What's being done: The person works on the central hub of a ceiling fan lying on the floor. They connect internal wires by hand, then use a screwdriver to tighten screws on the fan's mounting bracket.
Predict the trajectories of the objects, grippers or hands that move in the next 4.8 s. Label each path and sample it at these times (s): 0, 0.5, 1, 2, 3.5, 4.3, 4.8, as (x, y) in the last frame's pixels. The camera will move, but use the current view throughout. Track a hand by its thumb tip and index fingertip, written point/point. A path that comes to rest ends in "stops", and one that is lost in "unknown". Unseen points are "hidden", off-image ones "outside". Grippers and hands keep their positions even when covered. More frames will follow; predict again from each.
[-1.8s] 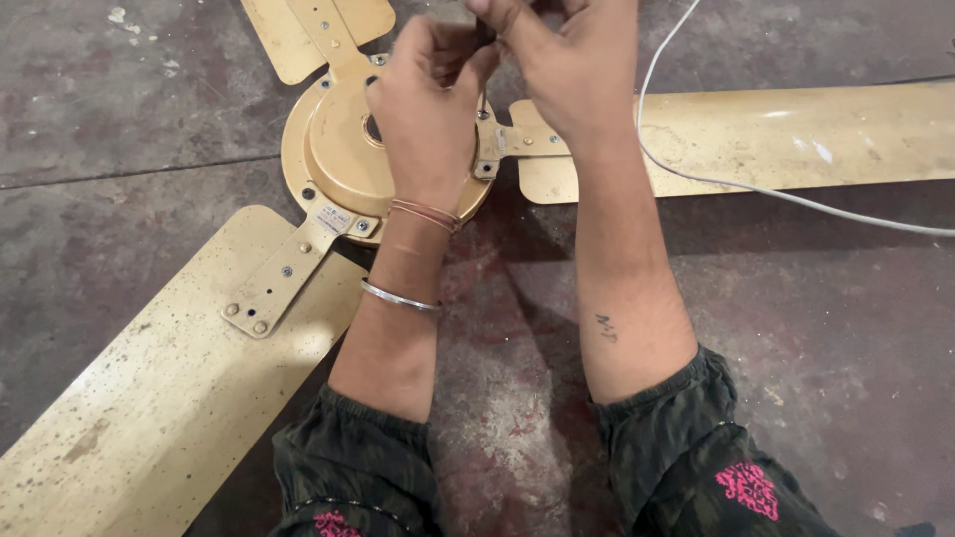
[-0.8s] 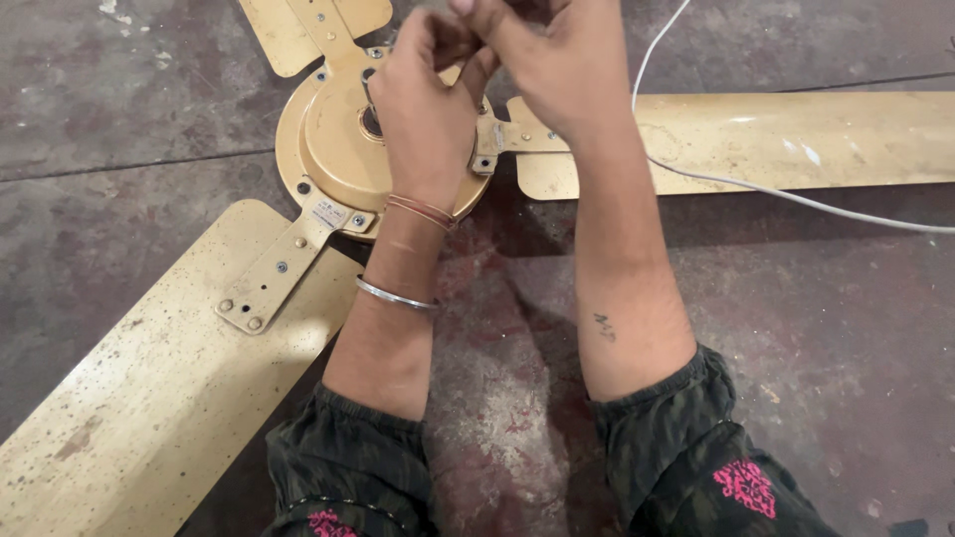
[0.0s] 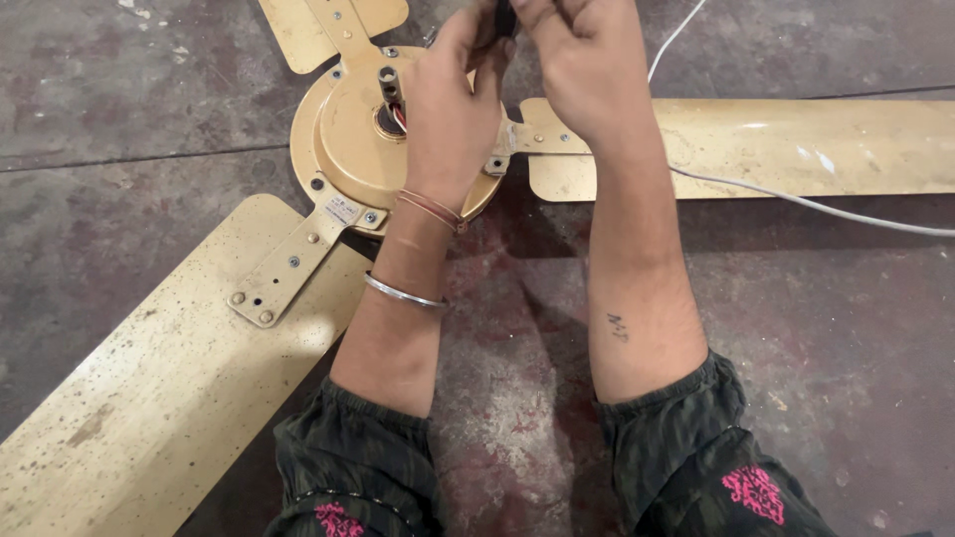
black-handled screwdriver: (504, 21) (490, 29) (514, 33) (557, 41) (581, 53) (522, 49) (539, 61)
cream three-blade ceiling fan: (397, 142) (397, 142) (397, 142) (429, 137) (406, 142) (391, 148) (404, 150)
left hand: (502, 44)/outside (499, 40)/(472, 21) (511, 72)/(483, 44) (509, 137)/(508, 102) (408, 66)/(412, 130) (403, 59)/(379, 56) outside
right hand: outside/(517, 19) outside/(499, 3) unknown

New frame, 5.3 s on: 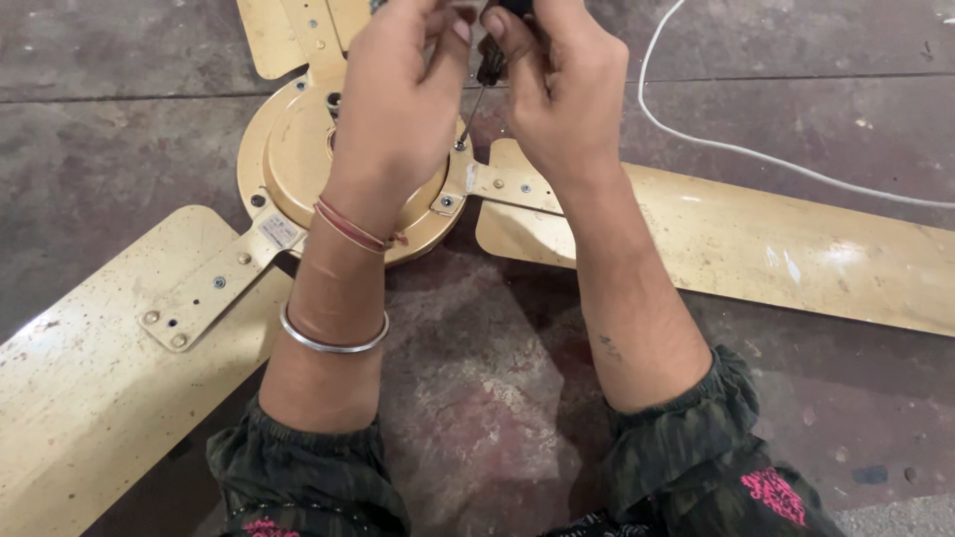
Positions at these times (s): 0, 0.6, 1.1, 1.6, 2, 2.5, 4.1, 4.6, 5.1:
black-handled screwdriver: (491, 63) (479, 53) (477, 51) (451, 61) (434, 35) (433, 63) (439, 51) (442, 69) (440, 63)
left hand: (460, 22)/(471, 4) (469, 45)/outside (465, 42)/(475, 2) (433, 36)/(450, 16) (436, 42)/(413, 16) (451, 54)/(411, 25) (453, 54)/(432, 25) (455, 64)/(431, 40) (456, 71)/(438, 49)
right hand: (502, 8)/outside (488, 11)/outside (483, 18)/(478, 3) outside/(460, 3) (464, 14)/(455, 21) (430, 20)/(434, 32) unknown

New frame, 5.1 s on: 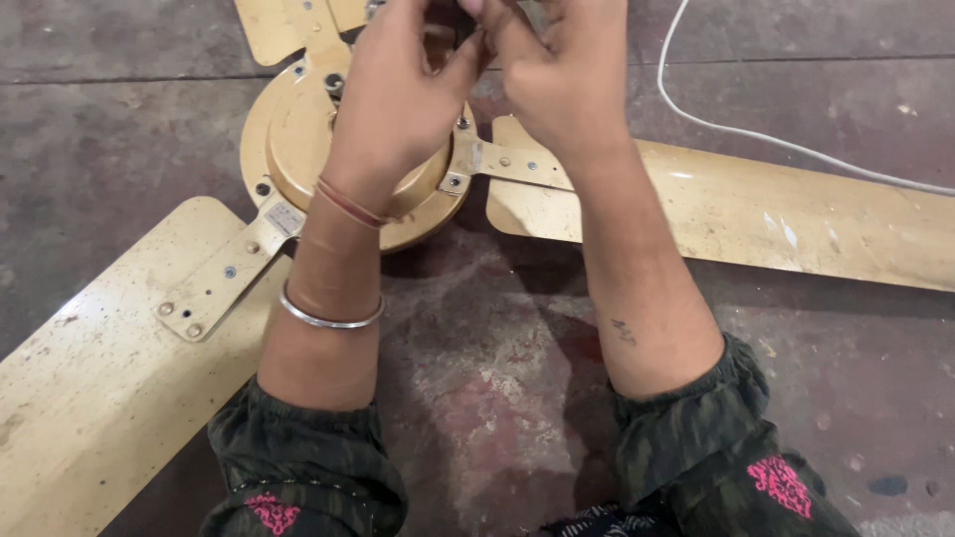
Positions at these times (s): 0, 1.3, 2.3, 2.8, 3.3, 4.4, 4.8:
black-handled screwdriver: (463, 33) (462, 26) (472, 25) (463, 24) (458, 34) (457, 22) outside
left hand: (479, 42)/(460, 18) (485, 38)/(438, 36) (470, 49)/(472, 6) (471, 40)/(448, 17) (489, 43)/(441, 32) (445, 31)/(426, 4) (468, 15)/outside
right hand: outside outside/(476, 8) outside/(498, 8) (487, 1)/(485, 16) outside (447, 8)/outside outside

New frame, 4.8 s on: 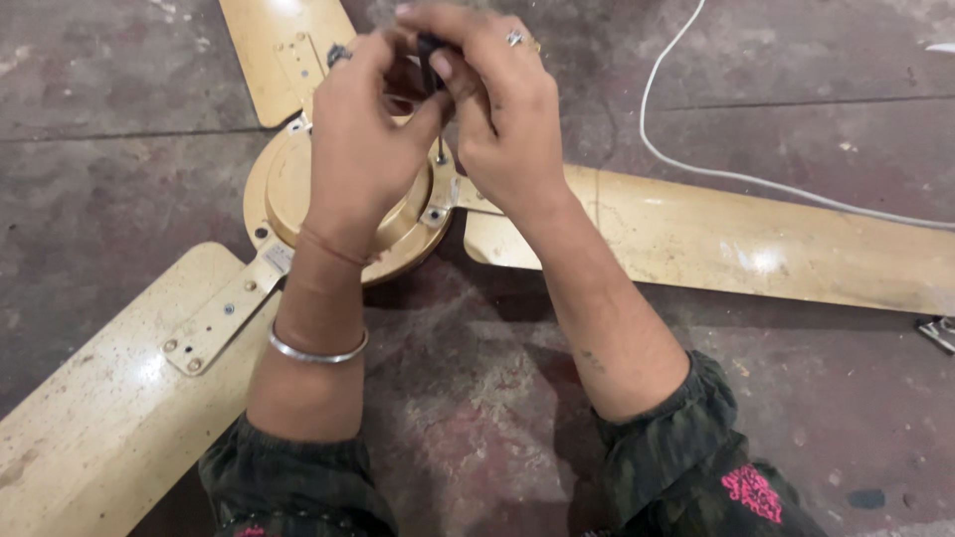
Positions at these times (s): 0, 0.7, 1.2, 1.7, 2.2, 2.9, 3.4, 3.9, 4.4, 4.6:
black-handled screwdriver: (433, 72) (445, 79) (427, 78) (449, 87) (443, 84) (459, 76) (454, 86) (446, 84) (441, 93) (448, 83)
left hand: (452, 85)/(427, 42) (445, 95)/outside (442, 84)/(405, 43) (444, 106)/(445, 7) (458, 95)/(420, 61) (453, 102)/(451, 32) (447, 104)/(435, 46) (461, 103)/(434, 68) (464, 107)/(417, 86) (454, 101)/(443, 62)
right hand: (448, 53)/(426, 28) (453, 63)/(427, 35) (440, 77)/(413, 46) (448, 54)/(447, 33) (465, 63)/(435, 51) (479, 46)/(460, 29) (453, 50)/(461, 50) (466, 56)/(455, 60) (446, 68)/(442, 66) (470, 58)/(458, 55)

